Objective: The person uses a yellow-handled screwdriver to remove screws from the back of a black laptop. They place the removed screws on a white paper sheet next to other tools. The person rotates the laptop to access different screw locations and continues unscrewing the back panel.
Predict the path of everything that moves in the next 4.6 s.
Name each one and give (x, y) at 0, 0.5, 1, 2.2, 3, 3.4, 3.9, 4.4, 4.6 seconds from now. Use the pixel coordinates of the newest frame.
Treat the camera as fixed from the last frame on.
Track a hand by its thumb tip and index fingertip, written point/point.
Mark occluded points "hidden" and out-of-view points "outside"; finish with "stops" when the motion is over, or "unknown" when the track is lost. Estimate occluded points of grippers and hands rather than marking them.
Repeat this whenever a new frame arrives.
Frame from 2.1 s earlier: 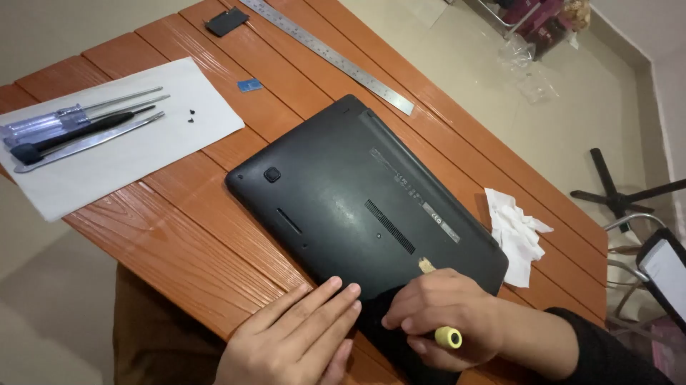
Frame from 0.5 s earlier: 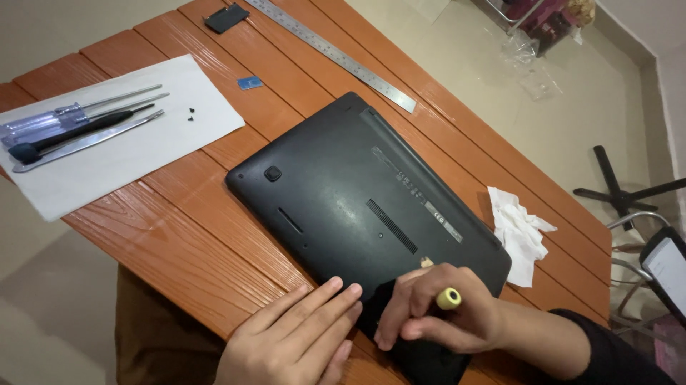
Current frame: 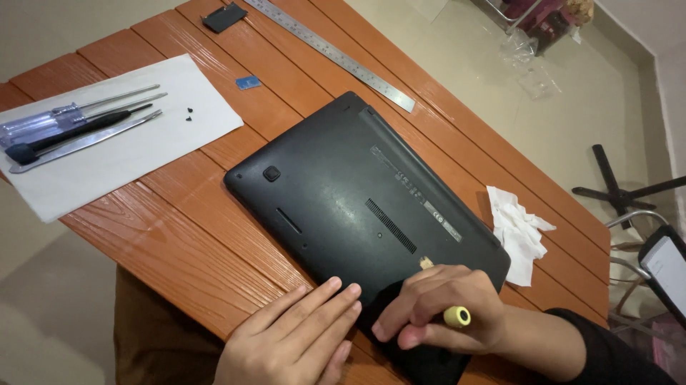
yellow-capped black screwdriver: (452, 317) (451, 314) (447, 337) (435, 320) (417, 330) (440, 341) (448, 306) (437, 308) (420, 313)
right hand: (402, 338)/(418, 326) (397, 334)/(415, 327) (392, 349)/(397, 328) (404, 330)/(451, 305) (401, 328)/(454, 298) (424, 345)/(407, 343) (392, 324)/(386, 309) (394, 334)/(411, 292) (395, 331)/(412, 291)

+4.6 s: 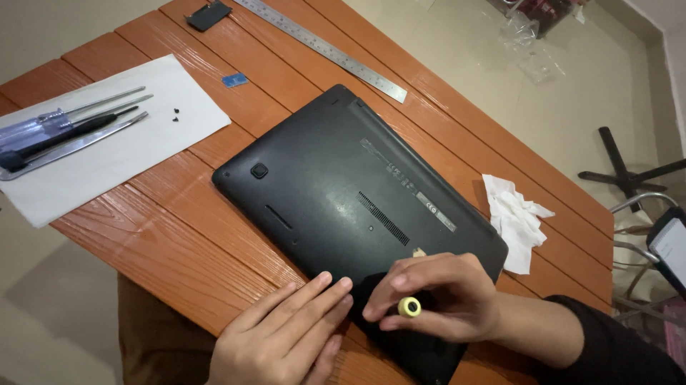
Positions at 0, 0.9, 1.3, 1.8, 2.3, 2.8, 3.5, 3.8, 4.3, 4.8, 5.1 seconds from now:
yellow-capped black screwdriver: (407, 307) (415, 285) (424, 327) (408, 310) (403, 310) (415, 317) (393, 307) (396, 313) (394, 310) (401, 321) (404, 322)
right hand: (384, 326)/(397, 285) (394, 310)/(408, 267) (388, 334)/(406, 316) (395, 312)/(424, 299) (385, 328)/(398, 324) (376, 335)/(410, 333) (391, 327)/(394, 314) (382, 342)/(399, 327) (392, 324)/(398, 321) (389, 331)/(402, 337) (381, 351)/(405, 339)

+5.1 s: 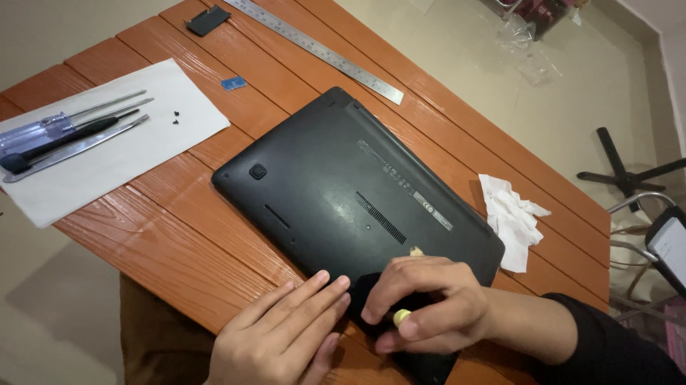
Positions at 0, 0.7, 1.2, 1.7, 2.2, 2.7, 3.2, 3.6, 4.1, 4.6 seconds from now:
yellow-capped black screwdriver: (400, 317) (399, 336) (398, 293) (397, 252) (396, 247) (397, 245) (381, 241) (398, 230) (429, 309) hidden
right hand: (378, 345)/(401, 332) (392, 353)/(372, 303) (390, 324)/(392, 315) (381, 279)/(388, 238) (380, 268)/(391, 242) (383, 262)/(387, 241) (370, 253)/(369, 234) (392, 241)/(380, 211) (404, 315)/(431, 302) (399, 319)/(417, 314)

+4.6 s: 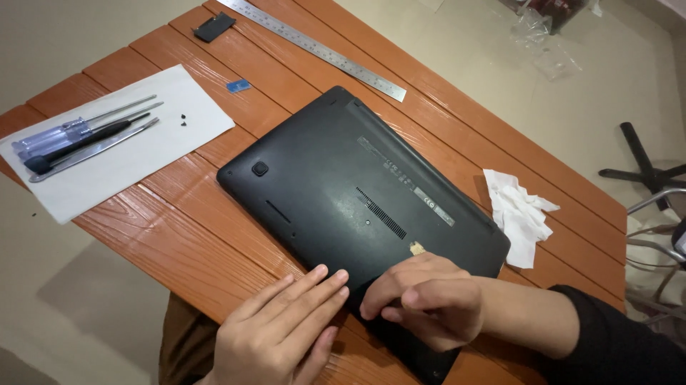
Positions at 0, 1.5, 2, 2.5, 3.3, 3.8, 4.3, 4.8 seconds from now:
yellow-capped black screwdriver: hidden (395, 332) (388, 325) (398, 323) (393, 317) (385, 314) (382, 306) hidden
right hand: (390, 308)/(402, 299) (385, 337)/(399, 329) (373, 319)/(391, 312) (388, 344)/(394, 337) (400, 330)/(393, 326) (383, 325)/(382, 325) (374, 318)/(386, 311) (373, 316)/(387, 302)

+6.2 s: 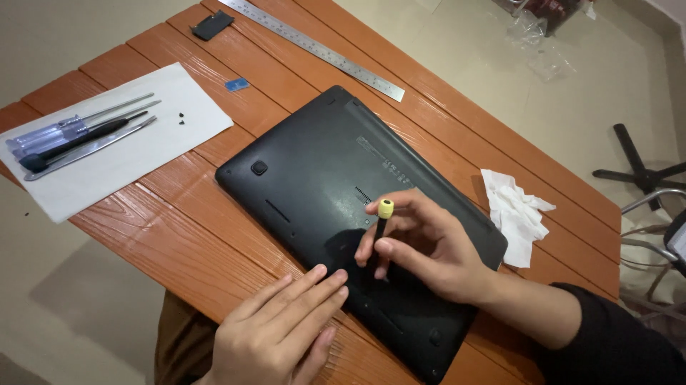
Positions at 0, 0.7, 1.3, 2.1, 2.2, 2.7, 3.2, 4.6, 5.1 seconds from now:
yellow-capped black screwdriver: (379, 231) (387, 244) (366, 235) (365, 235) (365, 237) (367, 236) (368, 235) (429, 157) (437, 167)
left hand: (331, 322)/(344, 292) (332, 322)/(344, 291) (349, 314)/(354, 306) (385, 329)/(376, 310) (395, 327)/(379, 311) (400, 325)/(382, 315) (137, 141)/(184, 118) unknown
right hand: (380, 244)/(367, 212) (381, 265)/(375, 236) (365, 245)/(357, 221) (364, 246)/(353, 225) (365, 247)/(354, 225) (367, 246)/(356, 224) (368, 246)/(358, 225) (427, 175)/(416, 147) (441, 178)/(431, 160)

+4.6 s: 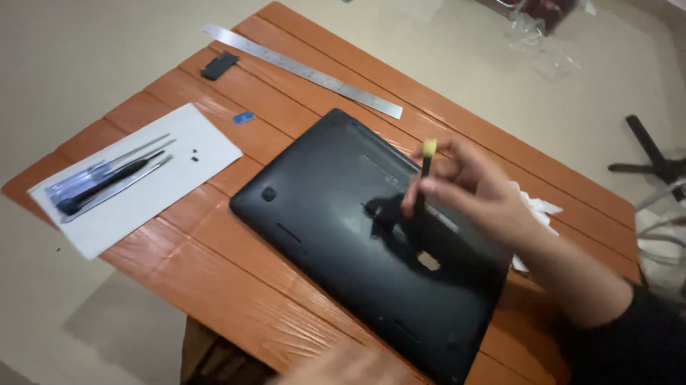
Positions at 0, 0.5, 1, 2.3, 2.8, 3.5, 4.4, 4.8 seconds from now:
yellow-capped black screwdriver: (423, 173) (435, 180) (424, 216) (394, 190) (398, 191) (399, 199) (396, 197) (395, 192)
right hand: (423, 191)/(411, 165) (440, 191)/(428, 174) (437, 227)/(420, 202) (384, 212)/(384, 198) (385, 207)/(389, 195) (385, 217)/(393, 200) (384, 213)/(389, 199) (385, 211)/(389, 198)

